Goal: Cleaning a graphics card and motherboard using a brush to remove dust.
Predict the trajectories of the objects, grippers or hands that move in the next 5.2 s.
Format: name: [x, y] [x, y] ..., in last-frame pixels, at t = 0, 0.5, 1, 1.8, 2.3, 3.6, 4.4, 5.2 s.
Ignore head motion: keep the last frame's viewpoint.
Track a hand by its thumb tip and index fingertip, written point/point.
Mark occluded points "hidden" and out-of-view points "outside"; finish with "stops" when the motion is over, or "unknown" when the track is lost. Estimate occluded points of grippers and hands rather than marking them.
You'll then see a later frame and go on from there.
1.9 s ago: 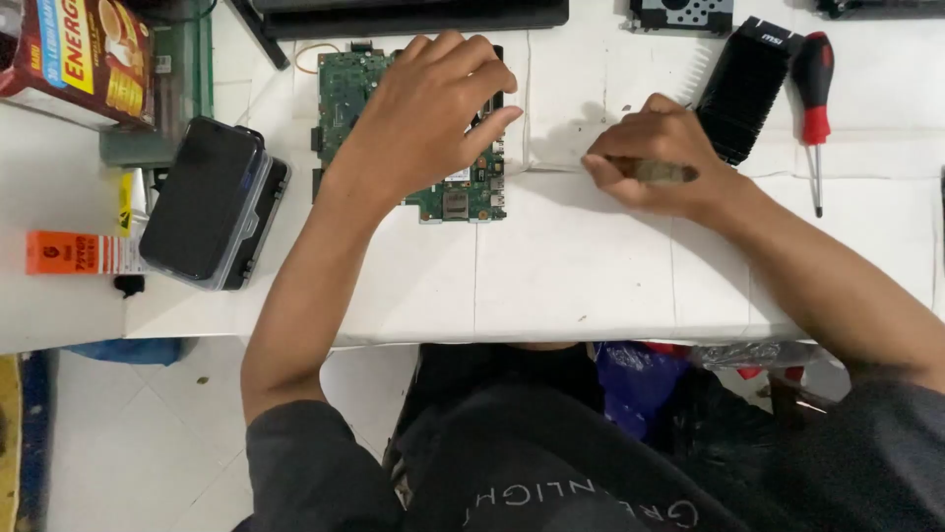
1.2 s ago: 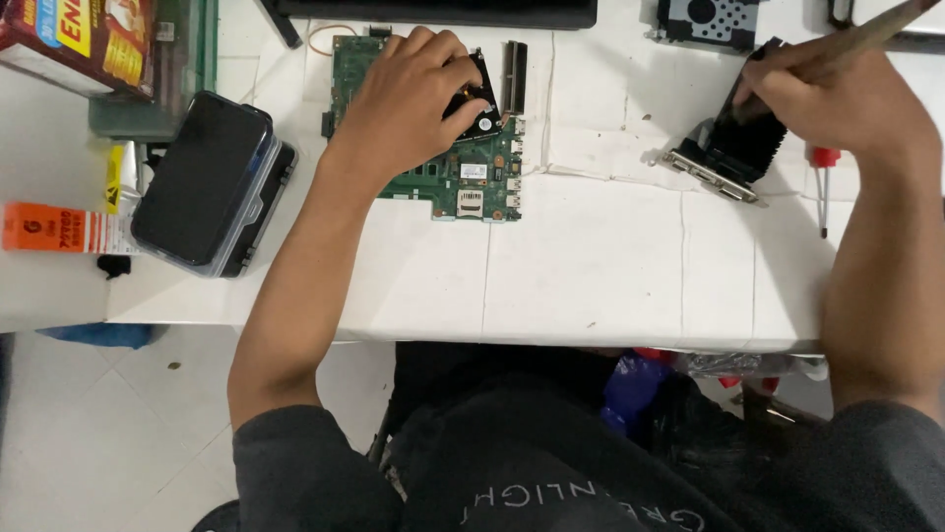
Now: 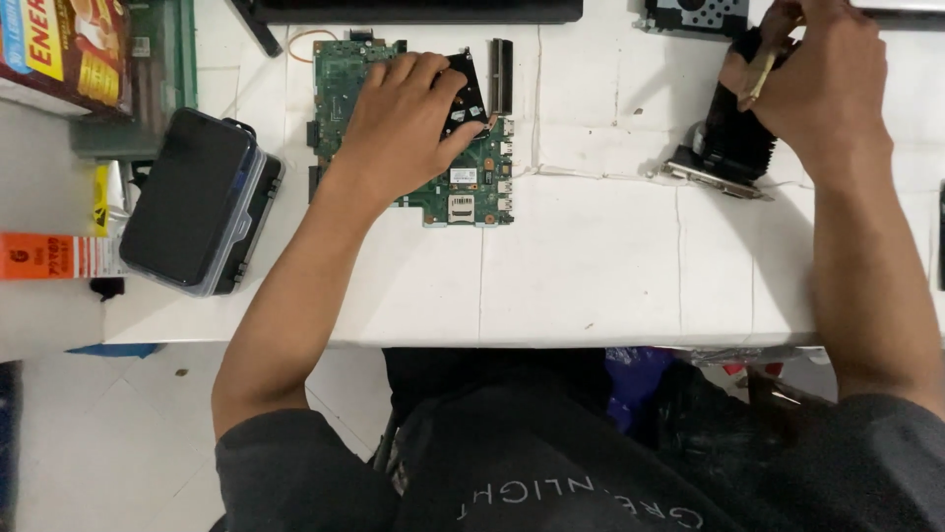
black graphics card with heatsink: [734, 121] [687, 160] [611, 223] [568, 216] [569, 215] [561, 215] [552, 219] [563, 229]
paintbrush with taped wooden handle: [765, 62] [729, 105] [688, 168] [731, 237] [741, 210] [718, 248] [716, 189] [715, 274]
left hand: [479, 125]/[456, 83] [588, 193]/[575, 105] [611, 246]/[613, 197] [579, 223]/[587, 184] [588, 198]/[598, 193] [582, 190]/[591, 206] [573, 184]/[589, 211] [586, 205]/[596, 226]
right hand: [738, 61]/[770, 43] [672, 111]/[715, 25] [615, 179]/[645, 95] [651, 252]/[617, 224] [668, 196]/[642, 184] [653, 222]/[633, 220] [608, 173]/[637, 201] [653, 236]/[636, 250]

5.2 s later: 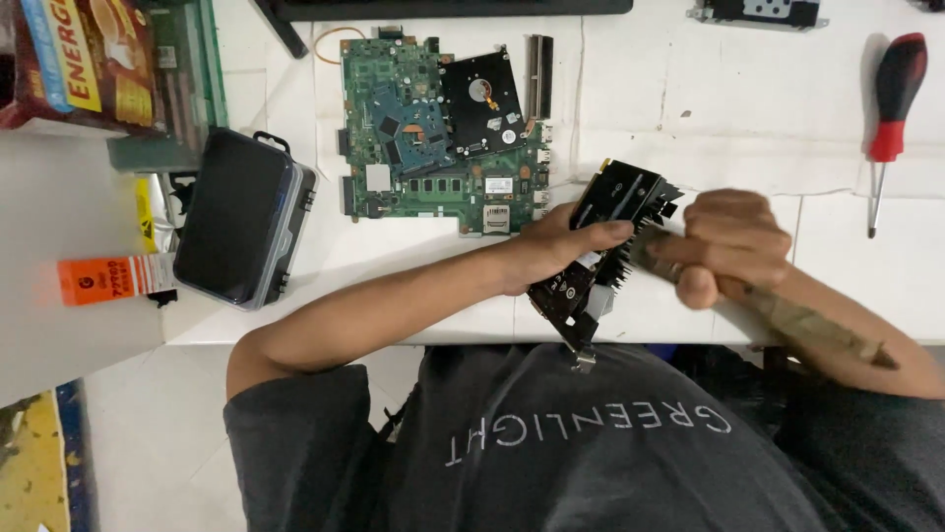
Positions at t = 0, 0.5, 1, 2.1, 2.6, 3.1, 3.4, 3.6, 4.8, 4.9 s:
paintbrush with taped wooden handle: [760, 301] [772, 276] [782, 272] [775, 211] [736, 289] [737, 283] [749, 263] [771, 242] [773, 219] [726, 281]
left hand: [631, 231]/[635, 235] [628, 220]/[626, 235] [632, 230]/[636, 232] [623, 197]/[640, 192] [618, 196]/[633, 190] [616, 201]/[629, 200] [618, 202]/[634, 202] [614, 199]/[626, 201] [623, 189]/[637, 195] [620, 190]/[632, 190]
right hand: [698, 263]/[677, 265] [710, 232]/[677, 235] [716, 237]/[677, 241] [695, 167]/[667, 183] [673, 260]/[642, 242] [668, 241]/[638, 237] [684, 225]/[656, 227] [705, 205]/[675, 207] [701, 176]/[663, 198] [658, 241]/[633, 242]

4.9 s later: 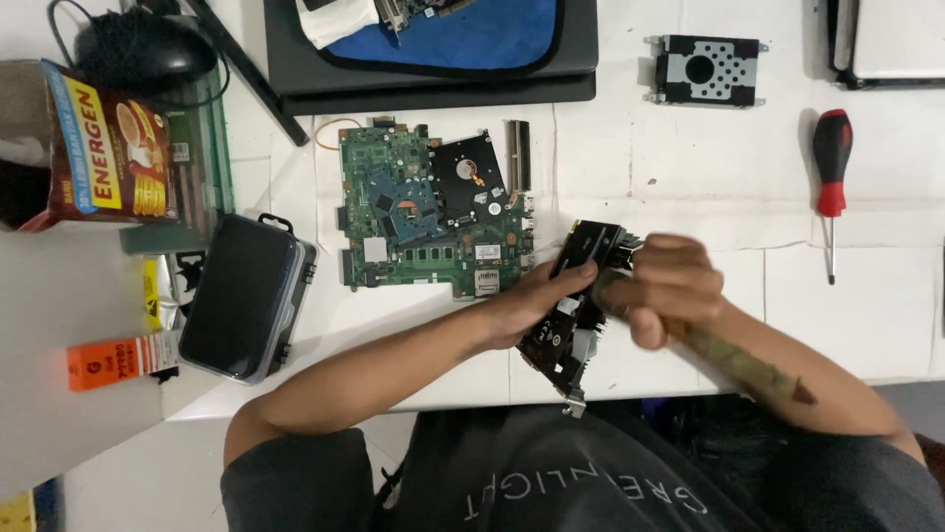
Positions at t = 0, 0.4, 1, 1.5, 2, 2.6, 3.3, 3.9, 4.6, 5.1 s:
paintbrush with taped wooden handle: [701, 341] [706, 356] [713, 347] [737, 287] [711, 347] [700, 371] [719, 327] [708, 349] [718, 320] [713, 320]
left hand: [598, 261]/[611, 254] [601, 270]/[611, 262] [602, 276]/[614, 270] [598, 263]/[613, 267] [600, 271]/[613, 263] [601, 273]/[608, 261] [583, 269]/[591, 259] [602, 265]/[614, 262] stops
right hand: [636, 306]/[615, 305] [640, 322]/[617, 318] [637, 310]/[616, 311] [666, 252]/[638, 261] [643, 312]/[617, 306] [631, 333]/[613, 320] [650, 298]/[627, 294] [643, 315]/[621, 304] [654, 293]/[628, 287] [654, 285]/[630, 282]

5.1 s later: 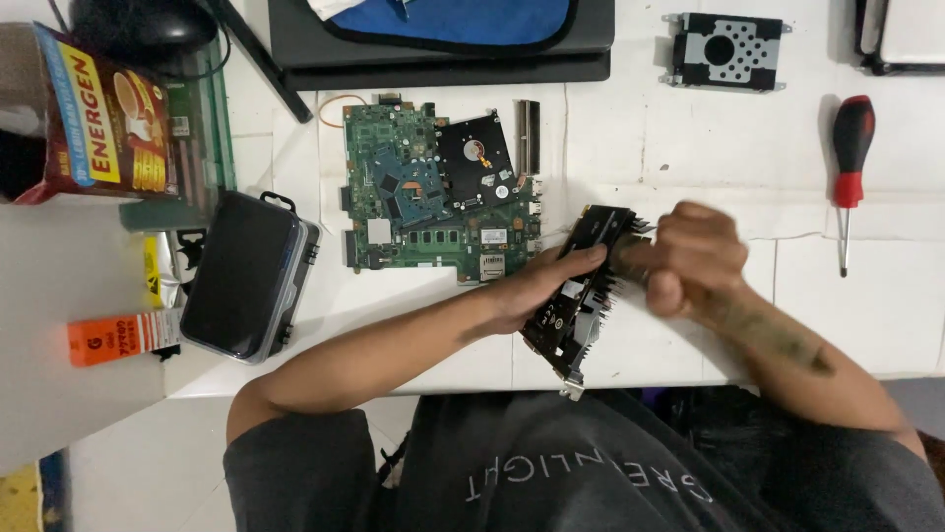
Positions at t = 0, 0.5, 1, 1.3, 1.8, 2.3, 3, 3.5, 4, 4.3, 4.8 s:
paintbrush with taped wooden handle: [722, 310] [730, 302] [711, 337] [710, 323] [736, 302] [709, 336] [709, 347] [743, 286] [707, 339] [736, 302] [722, 332]
left hand: [611, 250]/[624, 245] [610, 244]/[621, 244] [603, 252]/[617, 248] [601, 252]/[617, 244] [607, 250]/[620, 242] [603, 249]/[616, 246] [608, 256]/[621, 252] [604, 251]/[618, 242] [605, 255]/[621, 244] [603, 256]/[620, 252] [605, 263]/[621, 265]
right hand: [663, 273]/[638, 270] [667, 271]/[643, 270] [647, 299]/[623, 289] [649, 277]/[631, 272] [671, 266]/[646, 267] [649, 300]/[625, 285] [645, 313]/[617, 290] [678, 256]/[649, 248] [643, 300]/[623, 284] [672, 265]/[642, 256] [654, 299]/[625, 286]

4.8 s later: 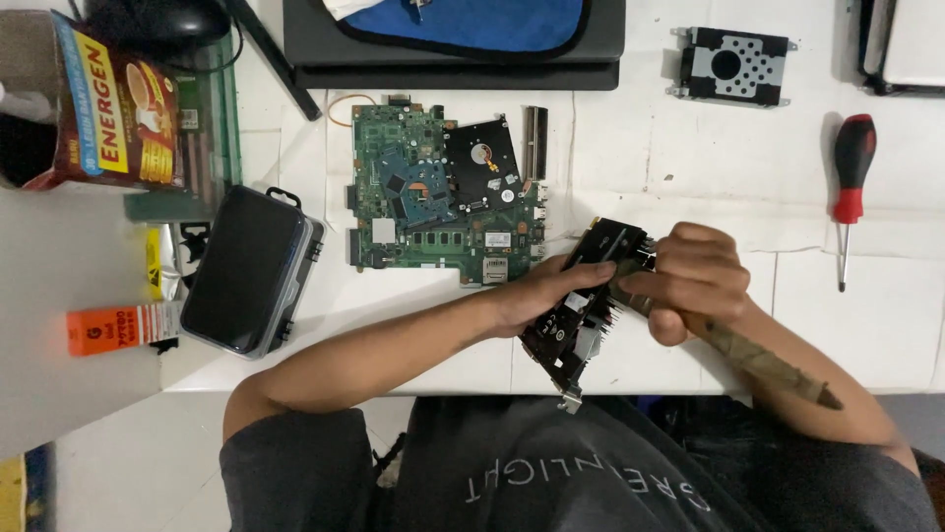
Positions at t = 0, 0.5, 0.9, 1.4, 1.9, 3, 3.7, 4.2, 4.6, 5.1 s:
paintbrush with taped wooden handle: [723, 340] [754, 302] [743, 312] [729, 336] [742, 315] [733, 326] [740, 314] [728, 339] [735, 326] [729, 337]
right hand: [657, 306]/[628, 292] [683, 270]/[652, 261] [670, 285]/[641, 269] [659, 300]/[635, 283] [670, 290]/[639, 271] [661, 296]/[635, 277] [665, 289]/[635, 272] [658, 312]/[623, 286] [661, 301]/[634, 281] [658, 312]/[622, 287]

